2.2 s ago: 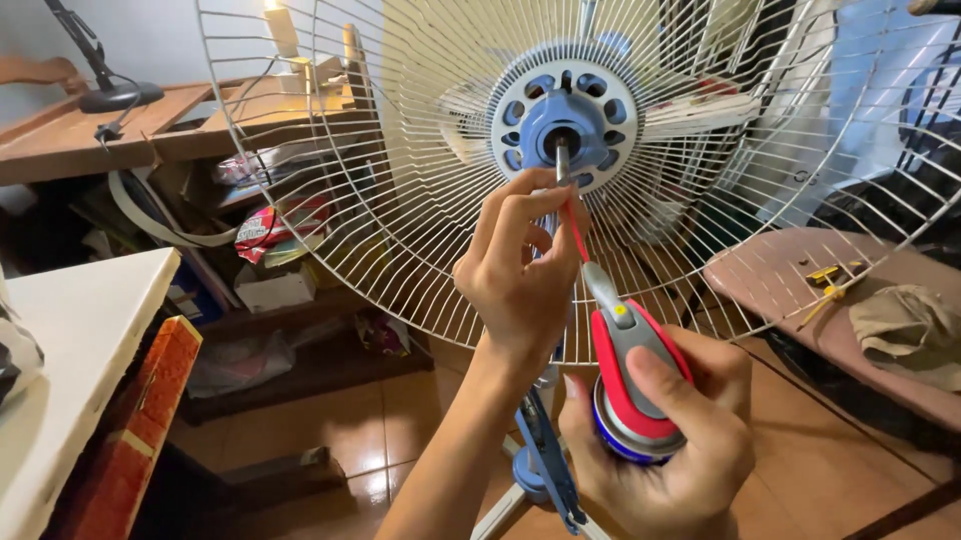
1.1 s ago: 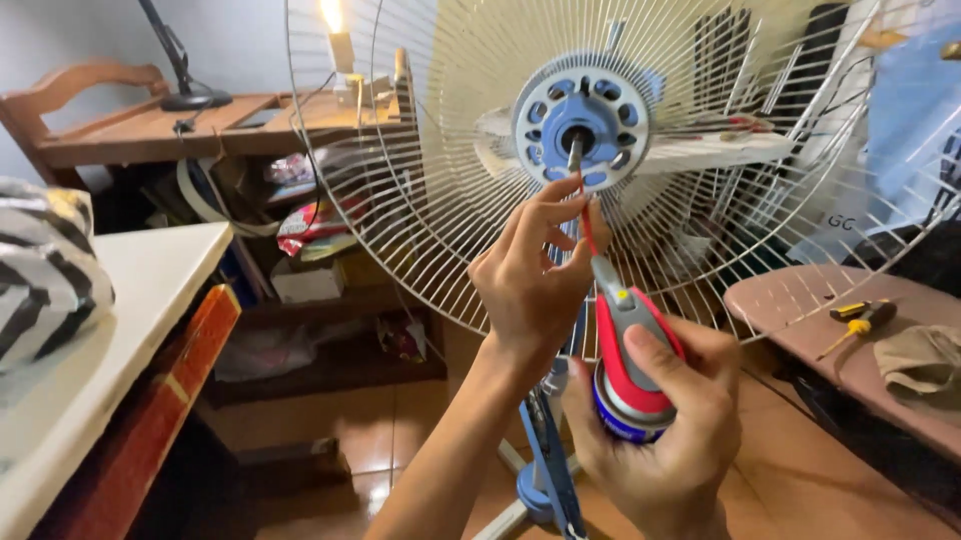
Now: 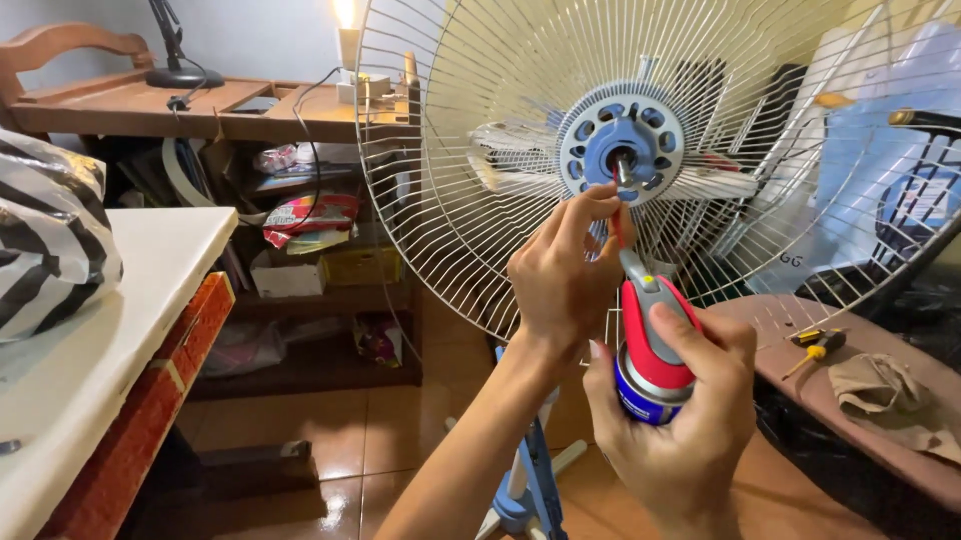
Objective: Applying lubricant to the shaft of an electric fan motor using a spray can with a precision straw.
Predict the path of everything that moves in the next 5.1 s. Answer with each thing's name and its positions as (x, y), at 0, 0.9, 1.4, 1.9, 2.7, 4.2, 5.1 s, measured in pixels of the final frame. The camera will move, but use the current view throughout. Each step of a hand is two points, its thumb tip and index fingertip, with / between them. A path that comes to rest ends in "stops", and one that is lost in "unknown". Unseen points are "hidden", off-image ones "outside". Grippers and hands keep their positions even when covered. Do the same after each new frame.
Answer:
blue spray can with red cap and straw: (655, 369) (636, 363) (638, 350) (630, 352) (618, 349) (675, 366) (692, 357)
left hand: (615, 206)/(615, 212) (617, 202)/(607, 210) (621, 196)/(612, 201) (616, 197)/(607, 205) (609, 197)/(600, 206) (643, 202)/(635, 208) (636, 212)/(641, 204)
right hand: (602, 344)/(672, 308) (587, 339)/(648, 308) (591, 327)/(651, 294) (582, 327)/(640, 299) (573, 326)/(623, 305) (621, 340)/(696, 318) (640, 335)/(717, 305)

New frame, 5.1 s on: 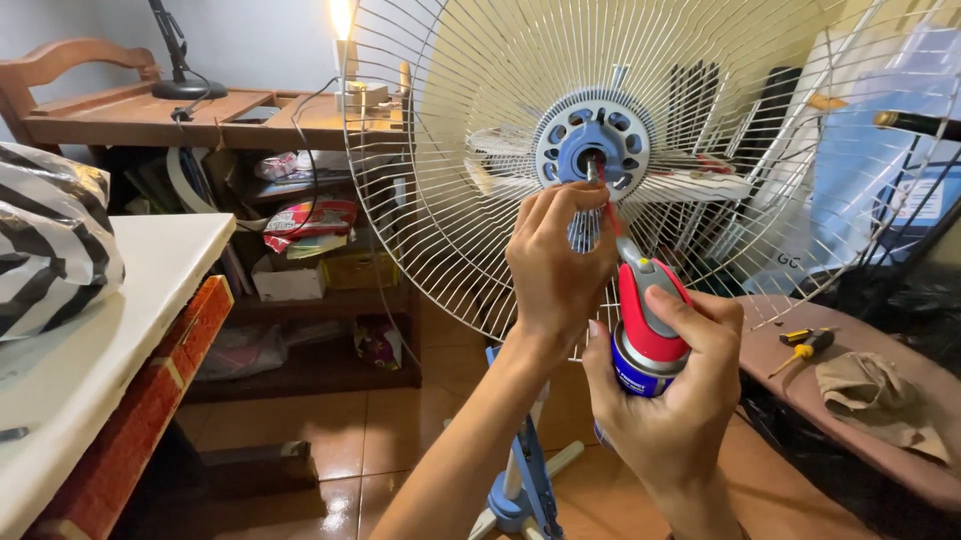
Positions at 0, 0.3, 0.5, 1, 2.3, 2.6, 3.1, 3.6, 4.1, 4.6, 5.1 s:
blue spray can with red cap and straw: (649, 345) (664, 353) (669, 352) (671, 354) (671, 354) (672, 355) (676, 356) (678, 356) (679, 355) (684, 360) (673, 359)
left hand: (600, 212)/(603, 203) (597, 204)/(576, 193) (607, 169)/(599, 202) (585, 174)/(572, 204) (605, 165)/(573, 232) (595, 176)/(581, 231) (565, 199)/(572, 206) (561, 198)/(588, 195) (600, 158)/(589, 205) (603, 165)/(612, 196) (577, 200)/(577, 201)
right hand: (600, 325)/(665, 295) (615, 329)/(681, 302) (618, 328)/(688, 301) (620, 331)/(690, 303) (620, 331)/(688, 301) (621, 334)/(690, 304) (621, 336)/(692, 302) (626, 336)/(692, 303) (627, 334)/(694, 304) (632, 338)/(697, 308) (618, 343)/(689, 307)

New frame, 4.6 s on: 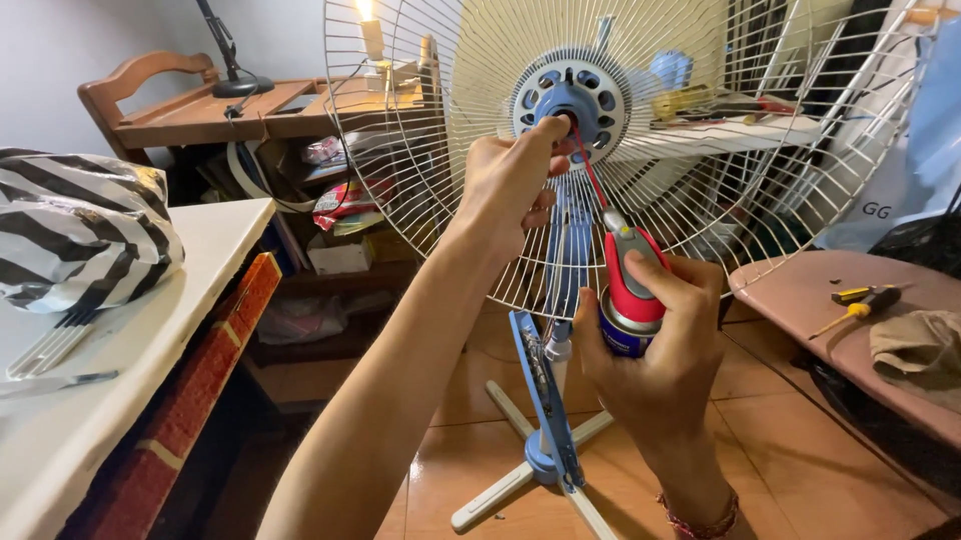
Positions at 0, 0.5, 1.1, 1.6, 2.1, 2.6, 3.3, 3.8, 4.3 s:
blue spray can with red cap and straw: (634, 309) (630, 309) (633, 312) (641, 312) (638, 313) (636, 310) (633, 314) (635, 314) (659, 327)
left hand: (563, 120)/(578, 150) (549, 157)/(538, 158) (556, 139)/(563, 102) (566, 147)/(543, 106) (562, 136)/(547, 119) (557, 134)/(547, 115) (555, 130)/(555, 108) (576, 116)/(562, 167) (582, 91)/(545, 149)
right hand: (590, 290)/(643, 257) (579, 295)/(644, 258) (586, 293)/(645, 264) (593, 294)/(655, 261) (592, 292)/(649, 264) (595, 293)/(647, 259) (591, 296)/(641, 263) (588, 298)/(646, 265) (604, 297)/(675, 267)

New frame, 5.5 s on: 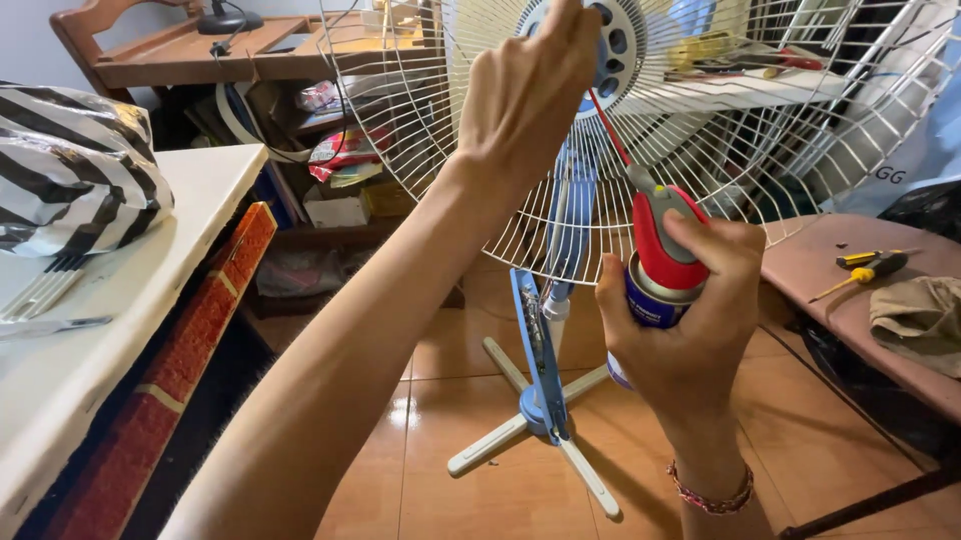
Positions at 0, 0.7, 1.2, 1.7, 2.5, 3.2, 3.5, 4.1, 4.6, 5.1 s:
blue spray can with red cap and straw: (664, 279) (660, 274) (657, 273) (651, 276) (650, 277) (638, 287) stops
left hand: (570, 65)/(580, 13) (589, 54)/(566, 105) (591, 71)/(582, 83) unknown
right hand: (611, 255)/(681, 219) (608, 251)/(678, 215) (609, 249)/(672, 217) (603, 255)/(660, 219) (605, 253)/(661, 221) (601, 259)/(656, 235) (599, 259)/(648, 242) (590, 264)/(638, 243) (591, 265)/(643, 240) (593, 265)/(648, 240)

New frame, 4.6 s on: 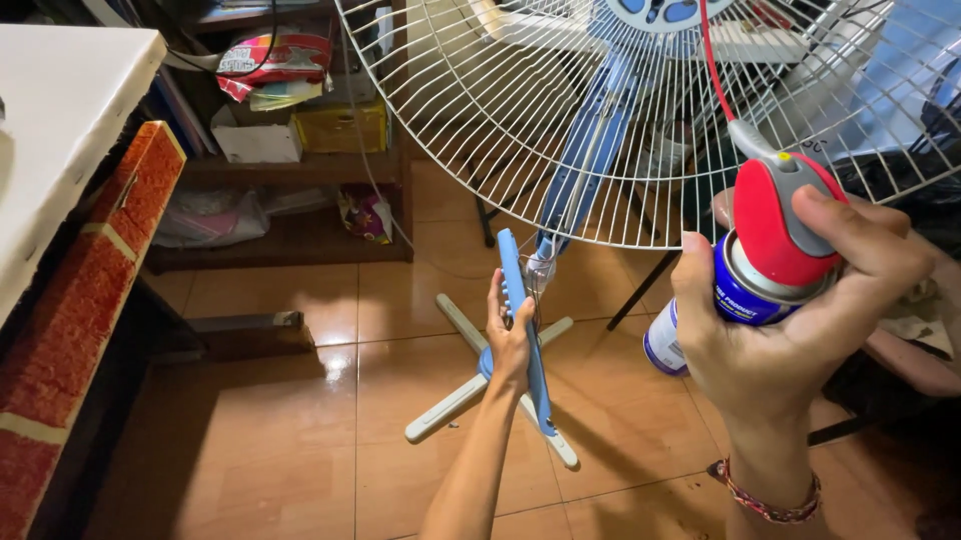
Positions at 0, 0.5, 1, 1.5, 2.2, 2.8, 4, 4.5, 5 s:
blue spray can with red cap and straw: (767, 270) (775, 269) (840, 274) (872, 277) (837, 265) (859, 273) (874, 292) (871, 288) (833, 311)
left hand: (528, 298)/(497, 269) (502, 293)/(464, 286) outside outside outside outside/(699, 23) outside outside outside
right hand: (699, 235)/(812, 205) (705, 234)/(827, 206) (759, 232)/(905, 191) (786, 232)/(942, 187) (764, 223)/(910, 184) (781, 234)/(923, 187) (787, 257)/(938, 210) (787, 250)/(938, 213) (753, 263)/(904, 233)

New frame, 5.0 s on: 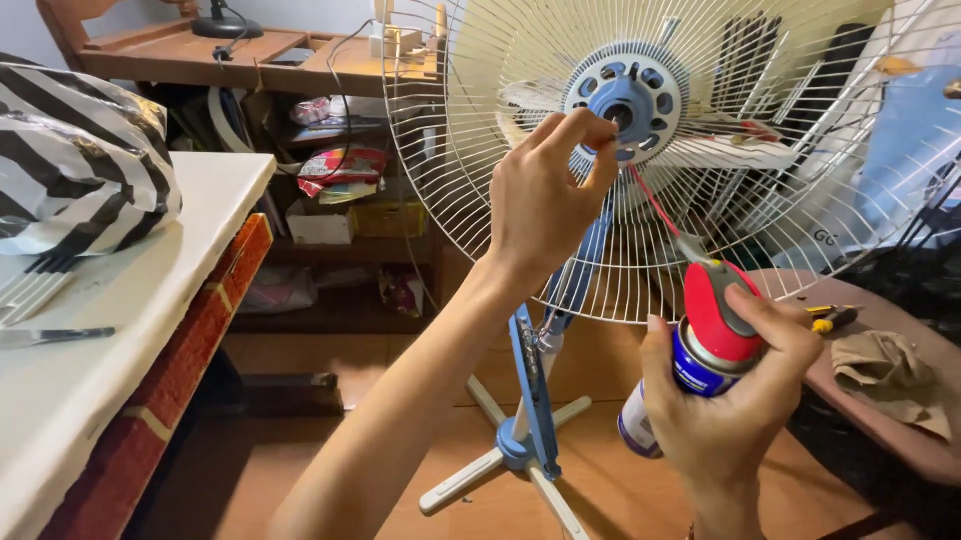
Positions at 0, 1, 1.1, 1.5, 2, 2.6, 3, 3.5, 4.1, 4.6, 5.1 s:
blue spray can with red cap and straw: (712, 351) (661, 317) (655, 310) (618, 293) (625, 288) (629, 291) (637, 301) (655, 309) (662, 319) (632, 308) (652, 320)
left hand: (615, 145)/(614, 138) (617, 146)/(621, 130) (610, 145)/(620, 130) (581, 157)/(612, 139) (571, 164)/(612, 136) (573, 160)/(614, 135) (599, 150)/(615, 133) (613, 145)/(623, 133) (611, 143)/(615, 133) (616, 145)/(614, 136) (620, 143)/(628, 135)
right hand: (661, 317)/(743, 296) (627, 281)/(690, 268) (619, 275)/(674, 258) (589, 267)/(633, 242) (599, 260)/(638, 238) (600, 264)/(647, 245) (607, 273)/(661, 255) (621, 279)/(680, 264) (628, 288)/(689, 274) (605, 279)/(647, 261) (617, 288)/(671, 268)

